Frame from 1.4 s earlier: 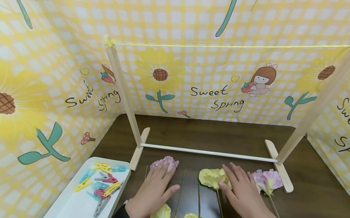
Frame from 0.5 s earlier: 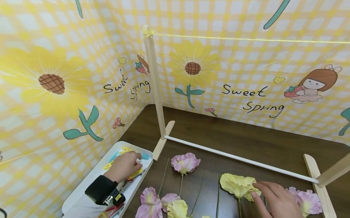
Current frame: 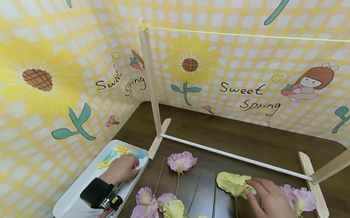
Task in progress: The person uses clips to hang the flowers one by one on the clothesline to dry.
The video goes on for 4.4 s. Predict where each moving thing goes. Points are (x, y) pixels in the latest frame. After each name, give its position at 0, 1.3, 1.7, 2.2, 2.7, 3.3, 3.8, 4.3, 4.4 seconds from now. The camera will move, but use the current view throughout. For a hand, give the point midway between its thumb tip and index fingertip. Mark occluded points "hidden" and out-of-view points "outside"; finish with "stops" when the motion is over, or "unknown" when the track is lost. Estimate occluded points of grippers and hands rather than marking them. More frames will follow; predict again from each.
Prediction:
gray clothespin: hidden (139, 167) (160, 149) (203, 156) (204, 158) (217, 168) (220, 170) (221, 151) (219, 138)
pink flower: (145, 204) (145, 204) (145, 204) hidden hidden (147, 208) (149, 207) (152, 146) (156, 120)
left hand: (133, 168) (131, 168) (153, 146) (191, 150) (190, 154) (155, 174) (155, 176) (153, 115) (154, 94)
right hand: (238, 185) (239, 183) (216, 170) (197, 158) (204, 160) (216, 165) (218, 167) (220, 145) (217, 133)

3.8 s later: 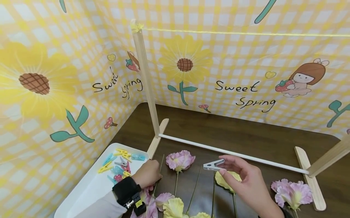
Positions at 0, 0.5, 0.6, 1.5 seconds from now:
gray clothespin: (214, 165) (215, 145) (212, 132) (163, 13)
pink flower: (148, 206) (148, 145) (151, 119) (153, 93)
left hand: (153, 175) (148, 114) (149, 94) (151, 61)
right hand: (213, 164) (214, 142) (211, 130) (158, 9)

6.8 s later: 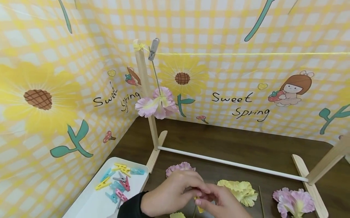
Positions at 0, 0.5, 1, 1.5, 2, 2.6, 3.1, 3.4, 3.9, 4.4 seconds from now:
yellow clothespin: (199, 205) (213, 187) (222, 190) (225, 192) (229, 190) (229, 191) (227, 191) (227, 192) (231, 184) (226, 174)
pink flower: (180, 170) (180, 170) (180, 170) (179, 173) (167, 147) (158, 209) (160, 211) (162, 212) (157, 197) (175, 124)
left hand: (200, 192) (184, 166) (172, 194) (169, 200) (165, 174) (167, 189) (167, 189) (168, 188) (169, 161) (173, 93)
right hand: (189, 195) (205, 186) (216, 188) (218, 188) (222, 187) (223, 188) (221, 189) (221, 189) (224, 181) (218, 170)

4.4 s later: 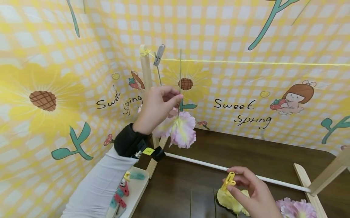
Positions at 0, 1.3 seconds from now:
yellow clothespin: (229, 181) (192, 46)
pink flower: (178, 129) (182, 121)
right hand: (221, 177) (188, 44)

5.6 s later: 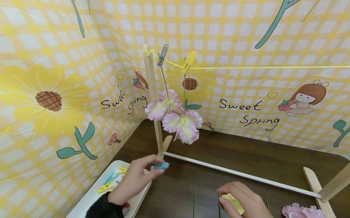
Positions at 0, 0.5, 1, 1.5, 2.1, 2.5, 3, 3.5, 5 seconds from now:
blue clothespin: (161, 166) (211, 185) (213, 183) (227, 194) (231, 196) (252, 183) (261, 177) (267, 165) (221, 56)
yellow flower: hidden hidden hidden hidden hidden hidden (219, 154) (214, 130) (212, 126)
left hand: (160, 168) (203, 185) (204, 188) (191, 206) (191, 208) (194, 187) (206, 109) (208, 88) (205, 85)
right hand: (210, 194) (202, 191) (208, 184) (218, 190) (219, 192) (241, 180) (249, 172) (251, 160) (216, 51)

